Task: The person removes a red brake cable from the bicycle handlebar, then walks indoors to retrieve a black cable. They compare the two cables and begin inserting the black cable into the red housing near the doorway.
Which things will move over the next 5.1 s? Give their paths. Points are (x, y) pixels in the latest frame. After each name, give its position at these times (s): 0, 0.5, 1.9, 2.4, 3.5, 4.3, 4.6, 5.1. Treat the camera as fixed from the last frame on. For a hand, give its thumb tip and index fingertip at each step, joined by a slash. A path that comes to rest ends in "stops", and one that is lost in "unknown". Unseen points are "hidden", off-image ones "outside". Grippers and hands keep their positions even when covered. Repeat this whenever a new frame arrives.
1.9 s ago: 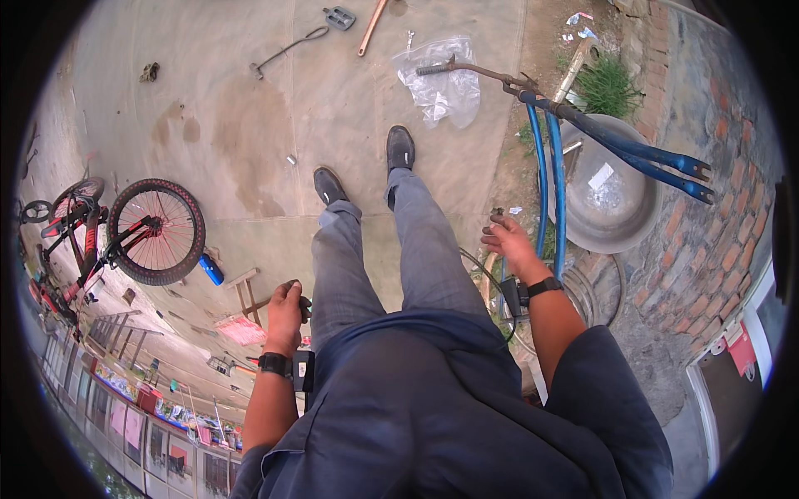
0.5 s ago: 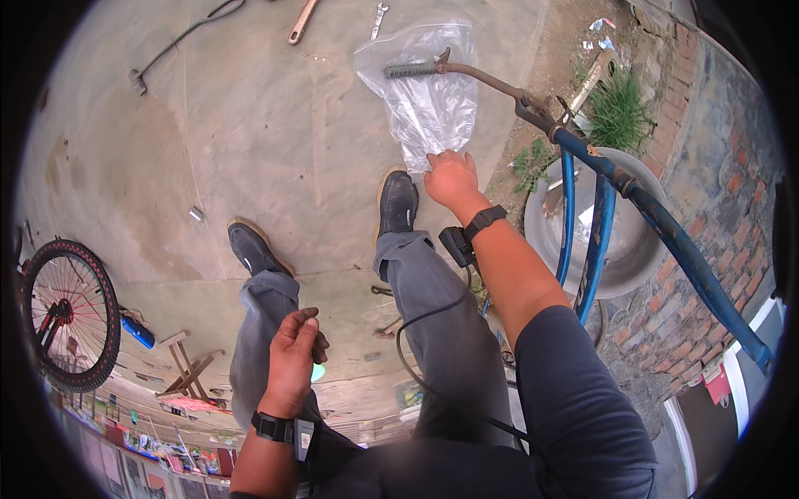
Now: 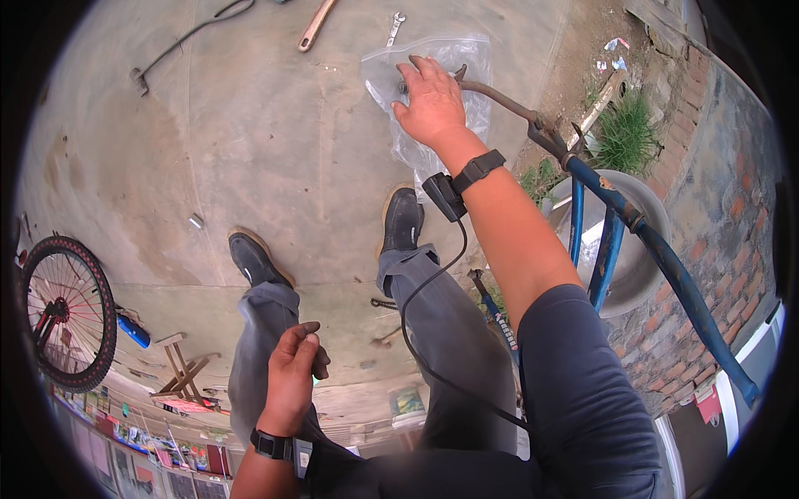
clear plastic bag: (431, 110) (420, 122) (429, 113) stops
small silver wrench: (396, 29) (396, 29) (395, 37) (371, 64) (289, 341) (255, 400) (214, 345) (214, 345)
right hand: (399, 99)/(404, 72) (426, 110)/(417, 110) (364, 81)/(382, 59) (345, 96)/(362, 85) (302, 420)/(294, 399) (390, 392)/(391, 371) (366, 400)/(367, 375) (459, 359)/(457, 325)

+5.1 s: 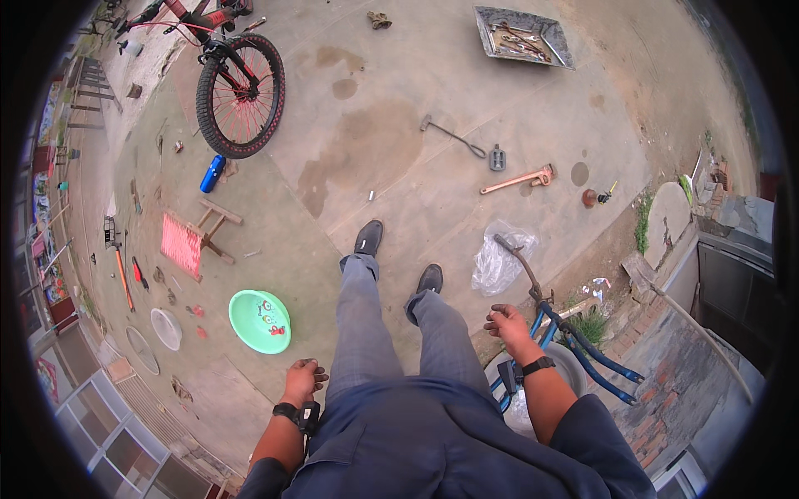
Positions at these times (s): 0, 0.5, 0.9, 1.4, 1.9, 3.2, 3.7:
left hand: (315, 361)/(316, 361) (317, 373)/(319, 371) (308, 371)/(310, 370) (302, 372)/(306, 370) (297, 369)/(302, 366) (266, 351)/(271, 346) (267, 352)/(272, 349)
right hand: (492, 313)/(491, 308) (507, 324)/(506, 319) (488, 318)/(488, 312) (480, 321)/(481, 314) (483, 318)/(485, 311) (524, 333)/(533, 317) (488, 301)/(490, 289)

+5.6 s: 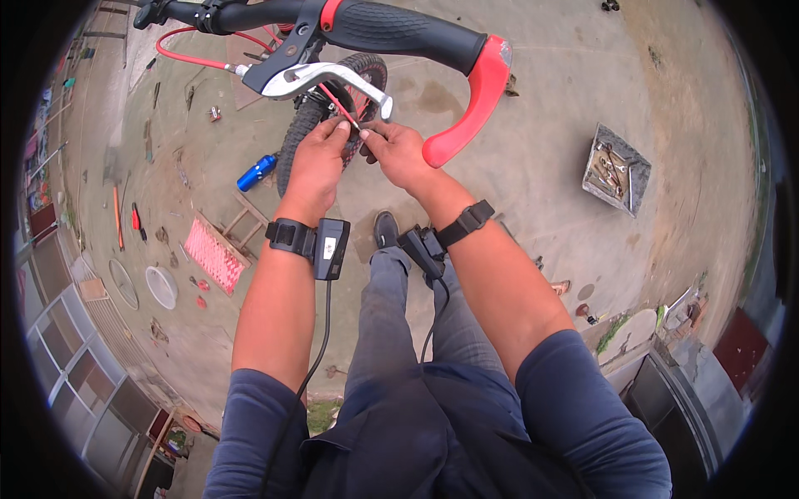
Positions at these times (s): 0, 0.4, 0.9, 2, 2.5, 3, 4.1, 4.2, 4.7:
red brake cable: (335, 102) (334, 113) (333, 115) (336, 117) (336, 118) (337, 118) (340, 125) stops
left hand: (344, 124)/(353, 120) (335, 124)/(354, 124) (331, 122)/(346, 121) (337, 127)/(350, 123) (339, 126)/(351, 122) (335, 126)/(347, 124) (327, 112)/(345, 114) stops
right hand: (362, 136)/(360, 132) (353, 137)/(348, 149) (350, 145)/(339, 146) (357, 147)/(355, 146) (355, 148)/(354, 145) (359, 147)/(358, 141) (353, 144)/(344, 151) stops

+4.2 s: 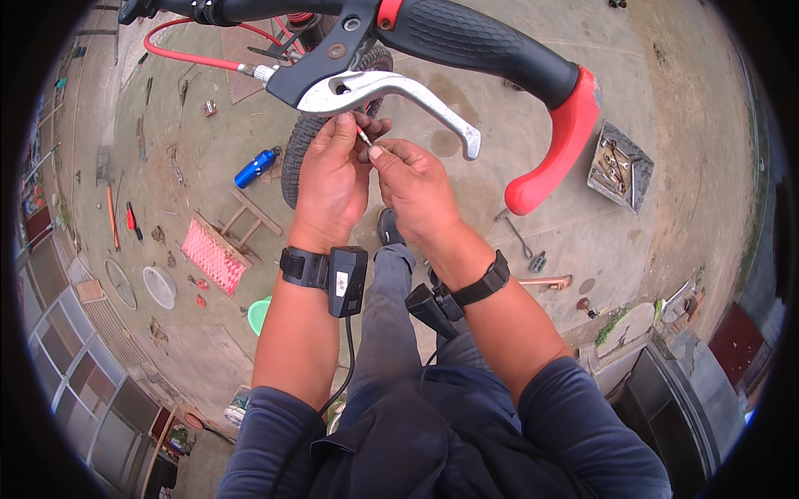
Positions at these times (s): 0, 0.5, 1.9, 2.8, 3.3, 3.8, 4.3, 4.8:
red brake cable: (358, 128) (360, 132) (351, 111) (356, 114) (311, 58) (315, 60) (318, 65) (326, 76)
left hand: (342, 113)/(362, 117) (343, 118)/(363, 123) (356, 110)/(360, 113) (352, 116)/(363, 112) (355, 111)/(367, 103) (357, 109)/(369, 94) (360, 110)/(367, 105) (354, 114)/(361, 112)
right hand: (372, 147)/(361, 154) (371, 149)/(359, 151) (378, 149)/(381, 142) (369, 135)/(363, 148) (368, 142)/(358, 143) (370, 147)/(364, 144) (375, 144)/(373, 146) (404, 191)/(405, 193)

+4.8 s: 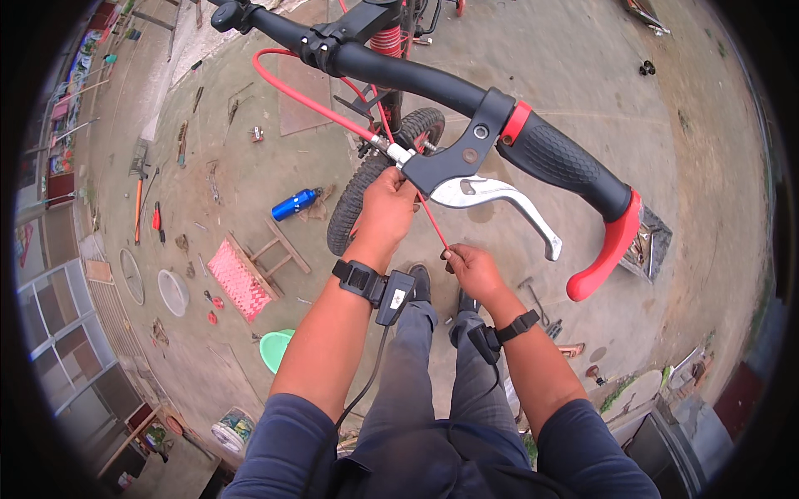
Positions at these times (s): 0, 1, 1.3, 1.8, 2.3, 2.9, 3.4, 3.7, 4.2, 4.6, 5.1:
red brake cable: (390, 135) (416, 186) (427, 205) (439, 263) (446, 324) (432, 336) (430, 335) (432, 333) (431, 333) (425, 341) (422, 336)
left hand: (415, 178)/(420, 177) (446, 240)/(449, 238) (455, 251)/(460, 252) (459, 284)/(462, 284) (335, 277)/(344, 262) (273, 291)/(281, 275) (270, 292)/(277, 274) (272, 293)/(279, 277) (274, 288)/(282, 275) (283, 284)/(290, 265) (281, 287)/(289, 274)
right hand: (446, 254)/(445, 256) (485, 334)/(485, 335) (502, 349)/(502, 348) (518, 364)/(519, 364) (555, 380)/(556, 377) (572, 377)/(573, 374) (572, 377)/(572, 375) (571, 376)/(572, 373) (564, 382)/(564, 373) (553, 387)/(549, 387) (554, 385)/(549, 387)

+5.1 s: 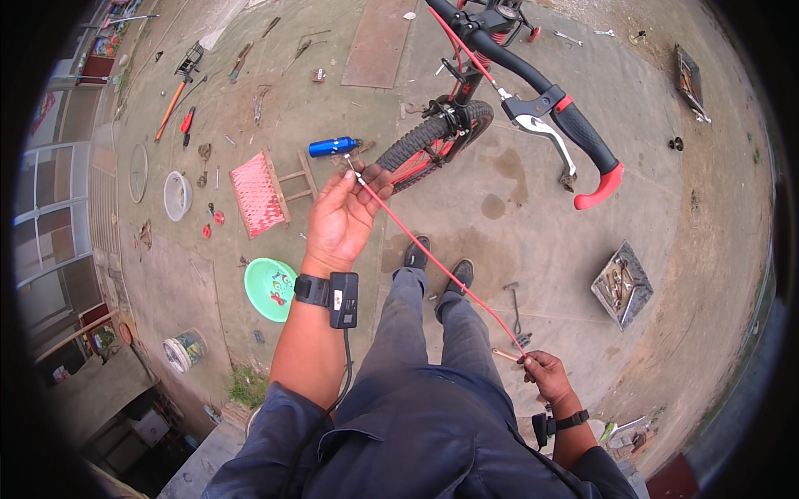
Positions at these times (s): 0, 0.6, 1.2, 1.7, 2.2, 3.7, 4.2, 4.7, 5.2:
red brake cable: (438, 262) (439, 263) (440, 261) (440, 263) (434, 262) (569, 296) (583, 334) (554, 328) (550, 404)
left hand: (348, 173)/(360, 165) (348, 175)/(362, 170) (358, 182)/(369, 171) (359, 183)/(369, 172) (364, 182)/(375, 173) (489, 277)/(488, 270) (478, 292)/(478, 281) (545, 376)/(560, 334) (526, 384)/(526, 373)
right hand: (525, 360)/(519, 363) (524, 359)/(517, 363) (522, 359)/(516, 363) (520, 361)/(513, 365) (518, 364)/(509, 368) (548, 381)/(546, 372) (589, 332)/(575, 322) (558, 339)/(550, 326) (536, 410)/(542, 392)

